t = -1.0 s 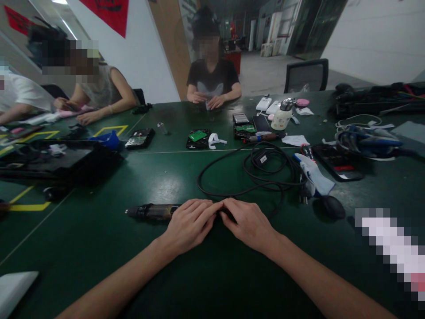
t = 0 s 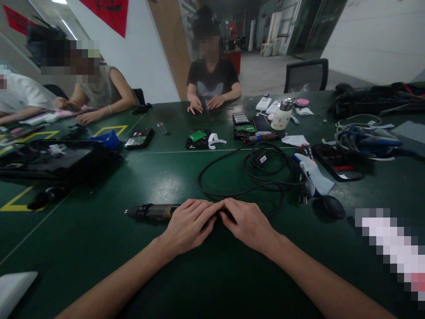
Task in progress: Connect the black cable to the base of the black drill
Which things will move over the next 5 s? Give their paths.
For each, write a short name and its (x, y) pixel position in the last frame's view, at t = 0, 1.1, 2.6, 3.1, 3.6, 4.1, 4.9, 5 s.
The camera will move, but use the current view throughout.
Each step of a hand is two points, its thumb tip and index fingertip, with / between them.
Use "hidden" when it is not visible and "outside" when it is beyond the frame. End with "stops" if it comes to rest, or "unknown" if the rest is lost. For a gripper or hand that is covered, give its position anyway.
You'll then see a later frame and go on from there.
black electric drill: (170, 213) (171, 212) (163, 212) (108, 200) (136, 199) (172, 211) stops
left hand: (213, 218)/(223, 201) (212, 217)/(225, 202) (206, 213)/(212, 210) (149, 187)/(153, 185) (181, 197)/(183, 196) (167, 176)/(170, 169) (161, 170)/(163, 169) (161, 172)/(163, 175)
right hand: (224, 213)/(221, 211) (223, 213)/(222, 212) (221, 219)/(217, 215) (231, 213)/(230, 224) (238, 208)/(235, 219) (219, 228)/(219, 224) (220, 224)/(218, 223) (220, 224)/(218, 223)

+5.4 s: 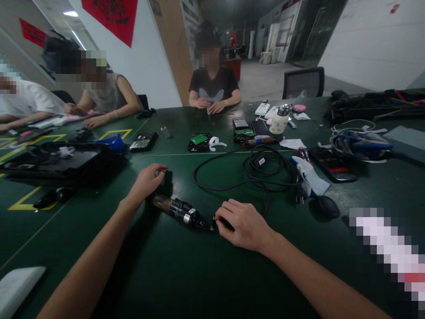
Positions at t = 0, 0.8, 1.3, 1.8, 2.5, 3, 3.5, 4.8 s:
black electric drill: (175, 208) (174, 207) (180, 214) stops
left hand: (163, 172)/(168, 168) (212, 219)/(210, 211) (225, 217)/(226, 210) (225, 221)/(228, 213) (223, 222)/(228, 214) (224, 220)/(224, 213) (224, 224)/(230, 214) (223, 226)/(238, 214)
right hand: (221, 221)/(218, 220) (230, 210)/(224, 207) (236, 217)/(231, 213) (238, 219)/(235, 216) (233, 219)/(230, 218) stops

